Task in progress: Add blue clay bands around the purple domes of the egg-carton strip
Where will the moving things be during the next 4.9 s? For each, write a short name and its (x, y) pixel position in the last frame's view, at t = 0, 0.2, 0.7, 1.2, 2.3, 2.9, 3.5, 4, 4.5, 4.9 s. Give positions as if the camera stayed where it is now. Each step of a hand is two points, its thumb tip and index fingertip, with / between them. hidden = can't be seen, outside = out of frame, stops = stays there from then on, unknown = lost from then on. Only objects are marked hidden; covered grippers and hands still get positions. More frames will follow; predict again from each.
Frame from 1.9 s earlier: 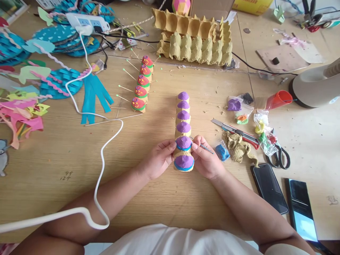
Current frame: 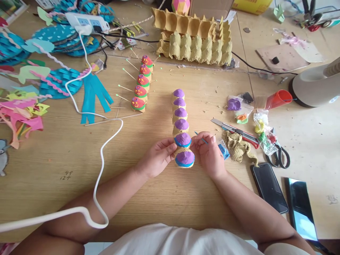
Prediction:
thin blue sculpting tool: (205, 141) (207, 145) (204, 151) (201, 147) (199, 154) (200, 151) stops
right hand: (212, 136)/(198, 141) (204, 139)/(202, 139) (193, 149)/(195, 149) (192, 147)/(193, 148) (187, 152)/(191, 153) (191, 150)/(195, 153) (190, 149)/(192, 152) stops

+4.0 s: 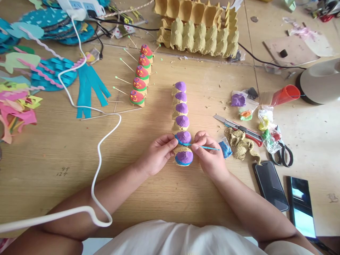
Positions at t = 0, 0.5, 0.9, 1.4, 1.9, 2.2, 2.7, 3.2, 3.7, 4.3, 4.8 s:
thin blue sculpting tool: (201, 147) (200, 146) (202, 146) (204, 146) (203, 148) (204, 149) (213, 140) (207, 151) stops
left hand: (177, 140)/(176, 141) (177, 139)/(175, 140) (177, 139)/(179, 139) (177, 139)/(181, 139) (178, 141)/(181, 140) (178, 140)/(180, 139) (177, 138)/(181, 139) (183, 147)/(182, 149) (183, 147)/(177, 153) (179, 145)/(183, 148) (179, 143)/(182, 144)
right hand: (192, 145)/(195, 148) (190, 145)/(194, 149) (190, 145)/(193, 147) (192, 145)/(195, 147) (191, 147)/(194, 150) (191, 146)/(195, 150) (206, 134)/(198, 136) (189, 145)/(190, 150) (187, 149)/(188, 151) stops

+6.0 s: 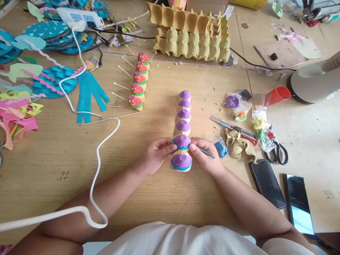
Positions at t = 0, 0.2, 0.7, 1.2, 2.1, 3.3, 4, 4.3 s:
left hand: (176, 145)/(179, 145) (176, 146)/(178, 146) (175, 146)/(178, 148) (176, 147)/(178, 149) (176, 147)/(177, 149) (173, 142)/(179, 143) (173, 138)/(175, 140) (172, 139)/(175, 141)
right hand: (188, 145)/(191, 155) (188, 146)/(191, 155) (190, 145)/(189, 154) (191, 145)/(189, 152) (190, 144)/(189, 153) (188, 144)/(187, 152) (191, 145)/(192, 145) (192, 145)/(194, 146)

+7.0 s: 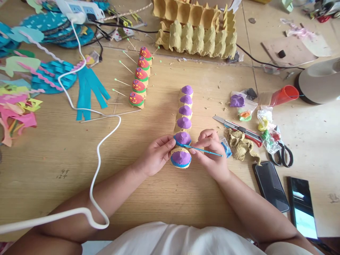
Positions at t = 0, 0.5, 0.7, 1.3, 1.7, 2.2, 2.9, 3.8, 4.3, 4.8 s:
left hand: (177, 140)/(177, 143) (177, 140)/(178, 144) (178, 141)/(179, 145) (178, 141)/(177, 145) (177, 141)/(178, 144) (178, 143)/(177, 150) (178, 145)/(177, 151) (177, 144)/(177, 149) stops

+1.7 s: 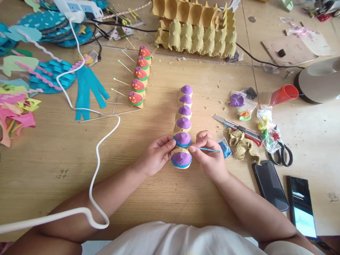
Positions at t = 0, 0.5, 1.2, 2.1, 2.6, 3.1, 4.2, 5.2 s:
left hand: (177, 140)/(177, 144) (177, 143)/(176, 149) (177, 145)/(177, 151) (177, 144)/(176, 149) (176, 142)/(175, 148) (175, 143)/(176, 147) (176, 142)/(179, 146) (175, 143)/(179, 150)
right hand: (190, 147)/(193, 150) (190, 149)/(194, 152) (188, 151)/(193, 154) (188, 152)/(193, 154) (189, 153)/(193, 154) (190, 151)/(194, 152) (191, 150)/(195, 152) (199, 145)/(201, 147)

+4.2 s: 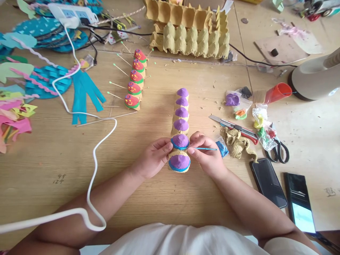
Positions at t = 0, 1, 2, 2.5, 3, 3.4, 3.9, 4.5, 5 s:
thin blue sculpting tool: (201, 149) (202, 145) (202, 144) (203, 141) (207, 138) (202, 151) (205, 152) stops
right hand: (188, 151)/(191, 152) (195, 145)/(198, 147) (196, 143)/(199, 146) (197, 140)/(200, 142) (202, 132)/(197, 133) (188, 145)/(184, 146) (188, 146)/(186, 148) (191, 144)/(188, 151) (185, 148)/(186, 150)

